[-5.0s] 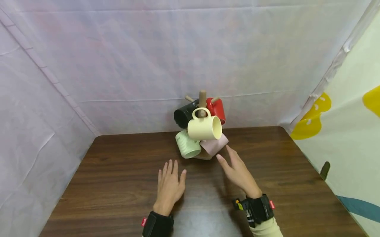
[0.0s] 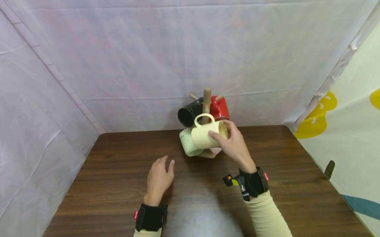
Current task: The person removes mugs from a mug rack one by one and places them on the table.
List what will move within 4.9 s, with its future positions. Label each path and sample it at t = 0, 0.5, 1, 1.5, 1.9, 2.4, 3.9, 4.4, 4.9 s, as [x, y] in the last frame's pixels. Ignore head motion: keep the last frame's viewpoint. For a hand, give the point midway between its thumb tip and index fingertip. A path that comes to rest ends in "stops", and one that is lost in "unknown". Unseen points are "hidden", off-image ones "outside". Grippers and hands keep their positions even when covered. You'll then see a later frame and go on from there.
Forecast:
pale yellow mug: [208, 135] [210, 143] [212, 149] [214, 154] [214, 157] [213, 160] [210, 167] [209, 169] [208, 172]
left hand: [170, 159] [169, 157] [169, 157] [170, 154] [173, 152] [178, 151] [195, 159] stops
right hand: [214, 127] [215, 133] [216, 138] [216, 143] [215, 147] [212, 151] [206, 159] [205, 161] [202, 165]

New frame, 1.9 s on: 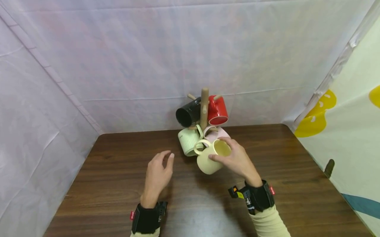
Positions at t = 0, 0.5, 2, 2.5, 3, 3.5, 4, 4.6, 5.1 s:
pale yellow mug: [213, 157] [211, 161] [208, 167] [207, 169] [206, 172] [205, 172] [203, 171] [197, 167] [188, 163]
left hand: [171, 152] [176, 152] [193, 160] [191, 158] [192, 160] [192, 163] [187, 165] [180, 163] [171, 160]
right hand: [213, 147] [210, 151] [204, 159] [204, 161] [200, 165] [199, 165] [196, 164] [195, 160] [200, 155]

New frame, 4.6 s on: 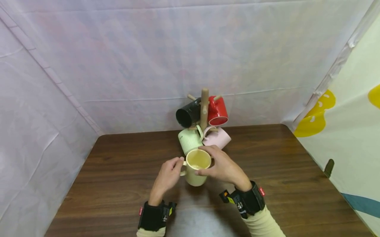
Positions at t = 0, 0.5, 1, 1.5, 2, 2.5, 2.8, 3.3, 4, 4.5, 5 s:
pale yellow mug: [197, 167] [189, 163] [176, 160] [164, 158] [153, 159] [142, 161] [138, 161] [132, 164] [125, 168] [122, 169] [119, 171]
left hand: [181, 163] [172, 161] [159, 160] [145, 161] [133, 163] [123, 167] [120, 169] [114, 172] [109, 176] [107, 177] [105, 179]
right hand: [196, 160] [200, 155] [203, 150] [207, 149] [207, 149] [209, 148] [209, 148] [208, 148] [212, 148] [217, 147] [218, 146]

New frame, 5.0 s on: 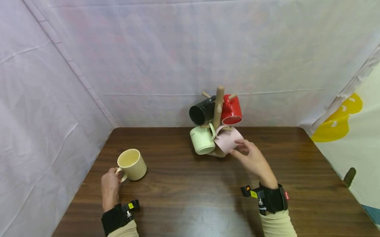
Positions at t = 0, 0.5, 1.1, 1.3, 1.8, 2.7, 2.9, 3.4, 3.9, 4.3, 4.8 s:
left hand: [118, 171] [118, 172] [119, 171] [119, 171] [117, 169] [116, 164] [119, 163] [125, 162] [127, 161] [127, 161] [131, 160]
right hand: [230, 146] [234, 145] [236, 143] [236, 144] [236, 145] [233, 143] [232, 141] [229, 138] [227, 138] [227, 139] [232, 139]

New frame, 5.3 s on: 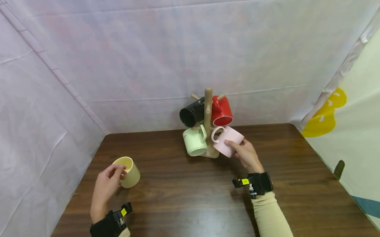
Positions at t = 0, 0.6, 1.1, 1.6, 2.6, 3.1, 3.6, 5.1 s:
pink mug: [229, 142] [230, 143] [229, 143] [228, 145] [223, 148] [220, 151] [219, 152] [216, 154]
left hand: [123, 165] [125, 165] [127, 164] [129, 164] [145, 161] [155, 156] [167, 153] [191, 147]
right hand: [227, 139] [228, 140] [227, 140] [226, 142] [224, 145] [220, 148] [219, 149] [215, 150]

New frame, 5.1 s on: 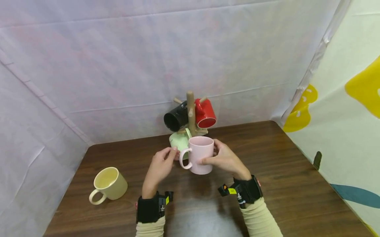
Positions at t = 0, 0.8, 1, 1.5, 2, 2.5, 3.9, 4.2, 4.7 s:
left hand: [177, 150] [183, 151] [184, 152] [188, 154] [187, 156] [184, 156] [182, 157] [181, 158] [176, 159]

